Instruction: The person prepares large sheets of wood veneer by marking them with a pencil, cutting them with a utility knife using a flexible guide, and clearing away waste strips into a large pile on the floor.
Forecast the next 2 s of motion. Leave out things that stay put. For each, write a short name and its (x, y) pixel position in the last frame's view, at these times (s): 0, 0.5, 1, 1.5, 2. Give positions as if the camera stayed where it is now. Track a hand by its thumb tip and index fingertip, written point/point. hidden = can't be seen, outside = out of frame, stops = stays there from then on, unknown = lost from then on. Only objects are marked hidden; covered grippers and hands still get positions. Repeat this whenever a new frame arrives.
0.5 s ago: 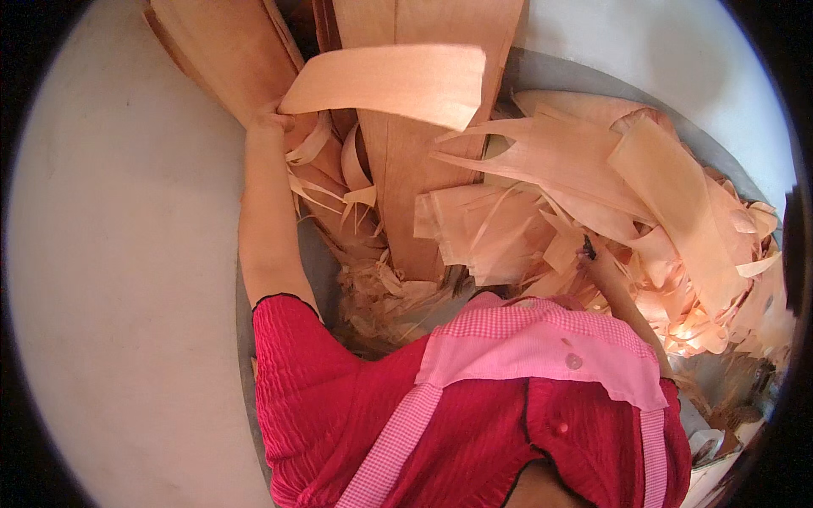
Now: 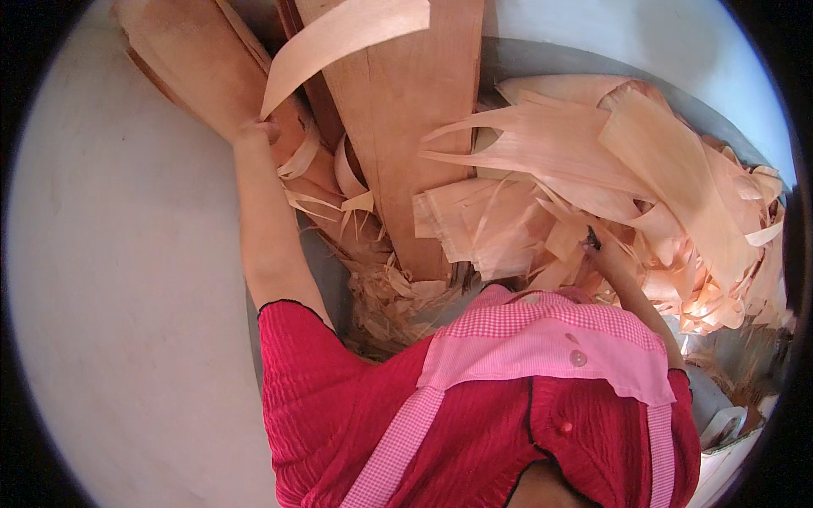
long curled veneer strip: (333, 34) (357, 67) (355, 110) (365, 102) (361, 145)
dark utility knife: (592, 240) (559, 215) (556, 252) (490, 228) (484, 241)
left hand: (253, 119)/(258, 113) (257, 119)/(281, 114) (359, 179)/(344, 185) (371, 191)/(372, 191) (400, 245)/(400, 251)
right hand: (588, 245)/(587, 222) (554, 225)/(553, 216) (548, 262)/(549, 260) (486, 237)/(486, 234) (482, 249)/(483, 246)

